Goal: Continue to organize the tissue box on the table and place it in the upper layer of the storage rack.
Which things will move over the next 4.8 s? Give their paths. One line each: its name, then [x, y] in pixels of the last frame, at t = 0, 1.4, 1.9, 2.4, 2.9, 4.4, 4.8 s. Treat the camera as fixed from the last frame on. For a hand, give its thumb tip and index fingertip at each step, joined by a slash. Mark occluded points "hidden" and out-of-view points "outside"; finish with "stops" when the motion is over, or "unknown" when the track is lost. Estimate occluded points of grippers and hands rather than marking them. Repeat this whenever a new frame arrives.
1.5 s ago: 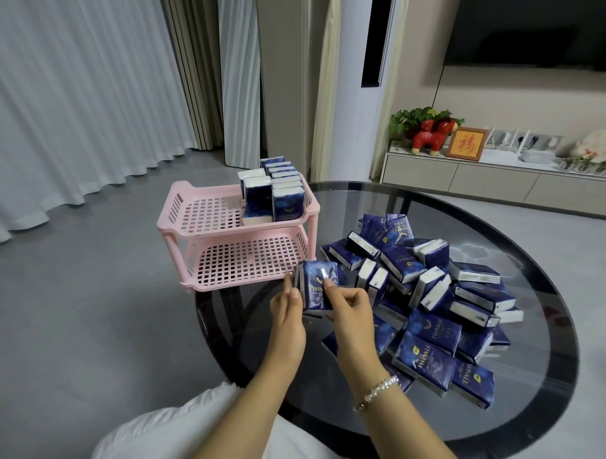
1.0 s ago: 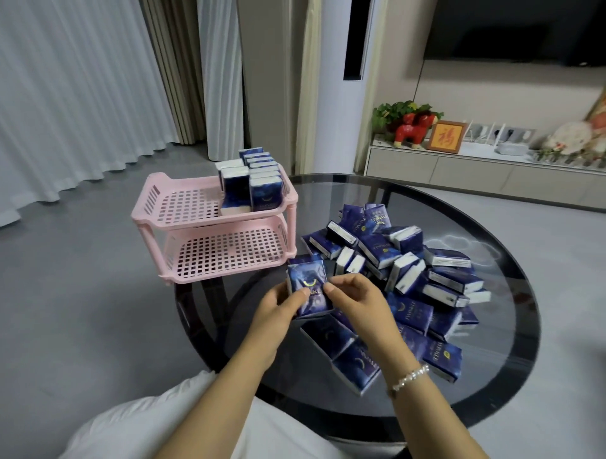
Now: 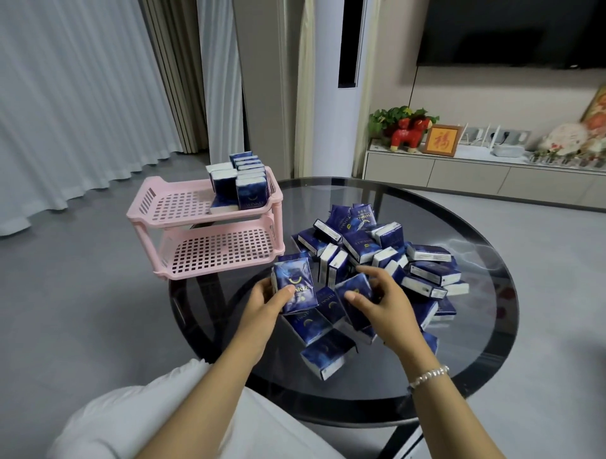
small stack of blue tissue packs: [294, 285] [233, 189] [234, 151] [225, 156] [217, 160] [230, 192] [222, 193]
blue tissue pack: [224, 203] hidden [218, 203] [214, 176] [206, 169] hidden hidden
left hand: [291, 288]/[287, 279] [208, 176]/[221, 172] [220, 206]/[216, 196] [210, 166]/[212, 164] [204, 149]/[215, 167] [213, 164]/[213, 157] [237, 189]/[238, 181]
right hand: [345, 291]/[354, 267] [216, 178]/[214, 175] [224, 140]/[221, 132] [216, 145]/[216, 129] [206, 152]/[205, 130] [238, 166]/[242, 159] [279, 201]/[274, 198]

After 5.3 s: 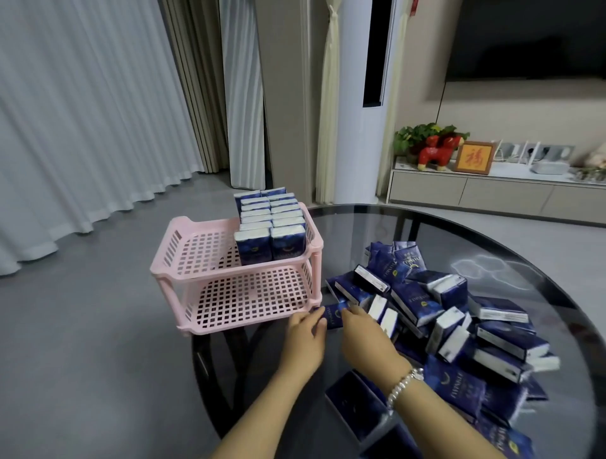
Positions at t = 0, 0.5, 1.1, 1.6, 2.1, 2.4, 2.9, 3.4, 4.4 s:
blue tissue pack: [333, 315] [331, 326] [310, 328] [305, 329] [305, 328] [304, 325] [299, 324] [315, 350] [278, 366]
pair of blue tissue packs: [383, 315] [379, 317] [363, 316] [352, 325] [355, 318] [342, 316] [327, 315] [315, 329] [279, 345]
blue tissue pack: [356, 402] [356, 402] [356, 402] [356, 402] [356, 402] [356, 402] [356, 402] [356, 402] [339, 342]
left hand: [322, 321]/[323, 307] [334, 330]/[320, 320] [318, 331]/[310, 314] [306, 322]/[295, 296] [312, 320]/[302, 299] [330, 324]/[308, 296] [305, 305]/[302, 290] [319, 319]/[313, 304] [285, 332]/[262, 308]
right hand: [351, 331]/[341, 315] [372, 324]/[373, 311] [363, 305]/[371, 289] [361, 320]/[357, 302] [366, 316]/[377, 315] [352, 318]/[367, 316] [326, 329]/[331, 302] [348, 338]/[339, 324] [332, 337]/[337, 317]

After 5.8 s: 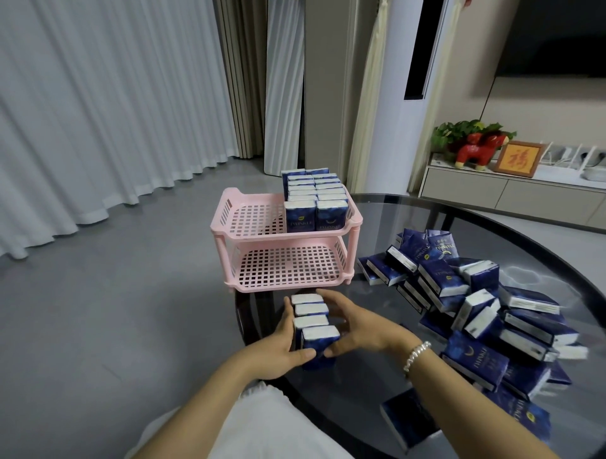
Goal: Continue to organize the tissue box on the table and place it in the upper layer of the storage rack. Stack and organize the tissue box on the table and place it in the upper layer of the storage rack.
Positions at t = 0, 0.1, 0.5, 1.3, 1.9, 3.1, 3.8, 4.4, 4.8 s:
blue tissue pack: [307, 300] [309, 300] [307, 302] [280, 200] [260, 166] [272, 171] [275, 177] stops
pair of blue tissue packs: [312, 317] [313, 316] [313, 318] [285, 210] [262, 175] [273, 180] [276, 186] stops
blue tissue pack: [320, 344] [320, 344] [316, 347] [287, 245] [265, 198] [275, 203] stops
blue tissue pack: [409, 418] [409, 418] [409, 418] [409, 418] [409, 418] [409, 418] [409, 418] [412, 417] [383, 340]
left hand: [316, 349]/[289, 295] [318, 351]/[289, 293] [315, 352]/[288, 295] [282, 250]/[278, 198] [259, 204]/[257, 171] [267, 192]/[253, 163] [373, 311]/[380, 304] [413, 419]/[405, 403] [378, 336]/[373, 320]
right hand: [326, 356]/[314, 293] [326, 357]/[314, 295] [327, 356]/[314, 297] [302, 241]/[290, 207] [266, 192]/[267, 161] [273, 187]/[269, 168] [390, 313]/[382, 298] [423, 408]/[423, 377] [414, 354]/[417, 333]

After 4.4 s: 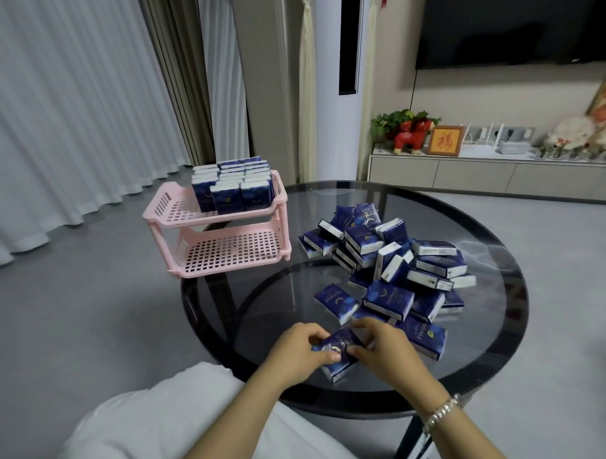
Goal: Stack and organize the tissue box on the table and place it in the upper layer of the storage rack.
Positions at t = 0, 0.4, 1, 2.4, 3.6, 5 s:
blue tissue pack: [338, 353] [311, 295] [281, 277] [326, 304] [246, 240] [200, 174]
blue tissue pack: [336, 303] [336, 303] [324, 298] [327, 298] [257, 239] [202, 179]
blue tissue pack: [388, 300] [388, 300] [388, 300] [384, 297] [274, 237] [206, 197]
left hand: [339, 354]/[333, 344] [306, 293]/[303, 280] [279, 276]/[275, 275] [326, 295]/[331, 285] [258, 238]/[254, 220] [196, 201]/[200, 176]
right hand: [346, 343]/[347, 320] [337, 302]/[341, 285] [322, 304]/[331, 282] [385, 304]/[390, 286] [276, 237]/[269, 233] [198, 199]/[199, 171]

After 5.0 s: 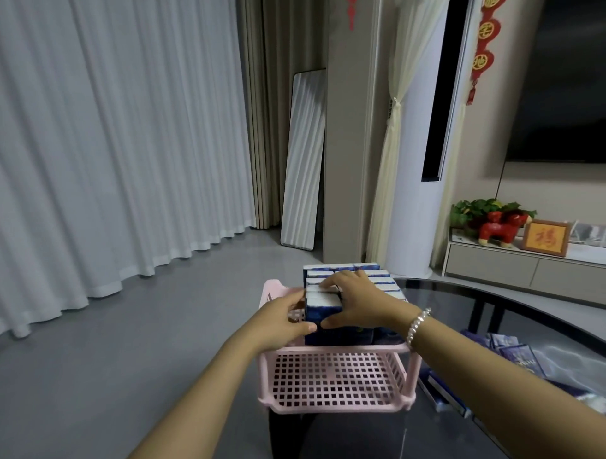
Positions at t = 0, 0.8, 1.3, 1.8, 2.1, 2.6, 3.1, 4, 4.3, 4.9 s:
left hand: [316, 324]/[322, 290] [329, 321]/[321, 285] [459, 427]/[469, 411] outside outside outside outside outside outside/[514, 455] outside/[488, 447]
right hand: [318, 321]/[318, 282] [335, 305]/[330, 283] [503, 438]/[481, 414] outside outside outside outside outside/[592, 431] outside/[601, 437] outside

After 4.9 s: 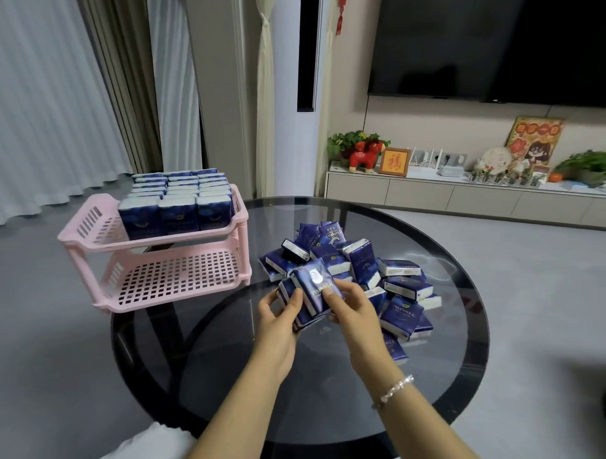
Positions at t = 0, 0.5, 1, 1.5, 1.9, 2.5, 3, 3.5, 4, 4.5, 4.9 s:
blue tissue pack: [295, 310] [302, 315] [296, 314] [282, 311] [270, 307] [253, 308] [252, 306] [252, 298] [143, 193] [42, 116] [77, 145]
blue tissue pack: [297, 301] [304, 305] [299, 306] [287, 307] [279, 303] [260, 317] [260, 315] [260, 304] [165, 207] [72, 139] [96, 160]
blue tissue pack: [315, 285] [312, 295] [305, 297] [296, 302] [288, 298] [266, 328] [268, 325] [267, 312] [176, 219] [83, 150] [103, 168]
blue tissue pack: [375, 299] [367, 305] [356, 289] [328, 281] [300, 294] [271, 352] [272, 351] [270, 342] [175, 253] [75, 176] [101, 188]
left hand: [299, 290]/[286, 285] [308, 293]/[294, 290] [302, 295]/[288, 291] [304, 296]/[287, 293] [305, 295]/[283, 291] [267, 369]/[233, 299] [273, 356]/[228, 300] [271, 350]/[246, 291] [184, 261]/[157, 202] [84, 185]/[62, 131] [106, 194]/[92, 157]
right hand: [324, 290]/[324, 285] [369, 282]/[357, 270] [354, 277]/[357, 278] [333, 281]/[332, 262] [304, 300]/[298, 286] [277, 368]/[259, 291] [278, 356]/[260, 290] [274, 342]/[256, 287] [177, 253]/[160, 195] [76, 176]/[70, 128] [101, 187]/[98, 146]

